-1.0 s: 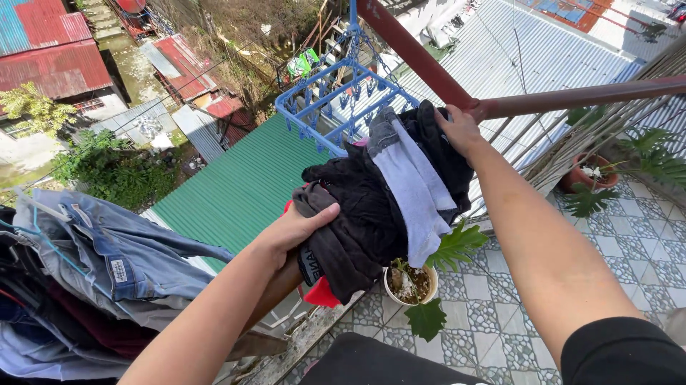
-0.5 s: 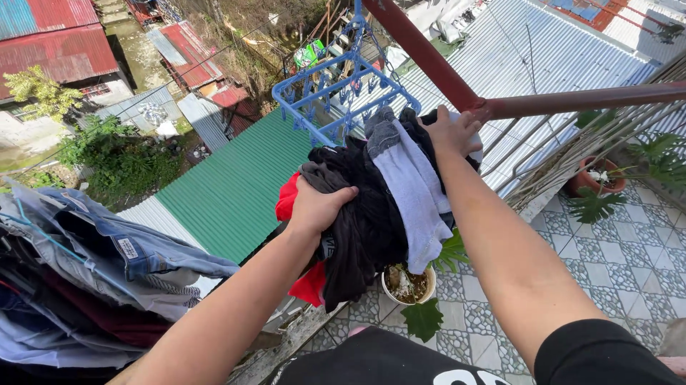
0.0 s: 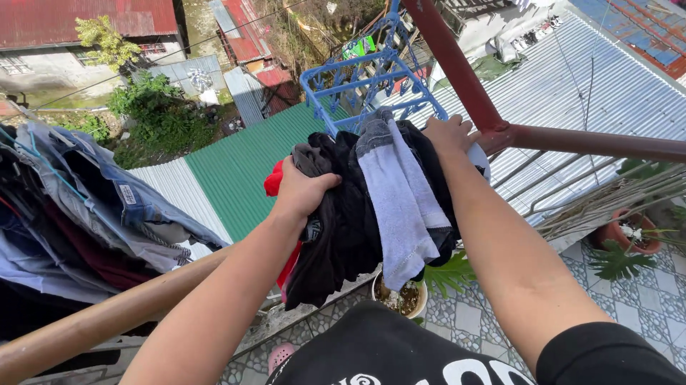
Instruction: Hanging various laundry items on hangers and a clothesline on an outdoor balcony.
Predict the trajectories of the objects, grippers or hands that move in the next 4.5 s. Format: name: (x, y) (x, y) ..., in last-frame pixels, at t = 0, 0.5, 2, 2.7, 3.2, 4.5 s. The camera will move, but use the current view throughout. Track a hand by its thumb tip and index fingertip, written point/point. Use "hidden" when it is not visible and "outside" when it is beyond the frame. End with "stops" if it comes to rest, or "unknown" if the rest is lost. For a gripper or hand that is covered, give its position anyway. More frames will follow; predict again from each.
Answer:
pile of dark clothes: (354, 212) (368, 205) (332, 209) (350, 209) (340, 225) (340, 225)
light gray socks: (394, 198) (430, 192) (357, 214) (388, 235) (369, 239) (369, 239)
left hand: (337, 178)/(308, 155) (346, 167)/(311, 149) (251, 181)/(205, 188) (363, 179)/(322, 138) (397, 184)/(403, 139) (383, 149)/(366, 133)
right hand: (416, 128)/(433, 126) (422, 125)/(429, 127) (356, 125)/(360, 120) (344, 114)/(361, 115) (363, 139)/(368, 129) (381, 101)/(383, 101)

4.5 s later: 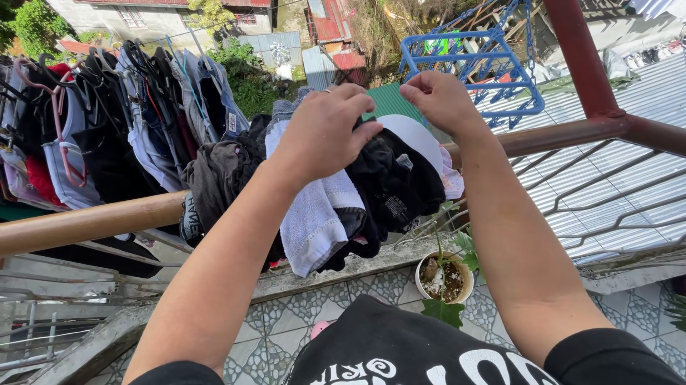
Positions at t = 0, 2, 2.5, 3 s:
light gray socks: (313, 203) (353, 61) (328, 84) (309, 121)
white and dark gray sock: hidden hidden (369, 90) (385, 129)
left hand: (381, 133)/(370, 115) (381, 33)/(388, 28) (372, 54)/(369, 60) (391, 88)/(374, 95)
right hand: (403, 93)/(408, 95) (412, 12)/(398, 15) (383, 57)/(385, 59) (395, 115)/(388, 116)

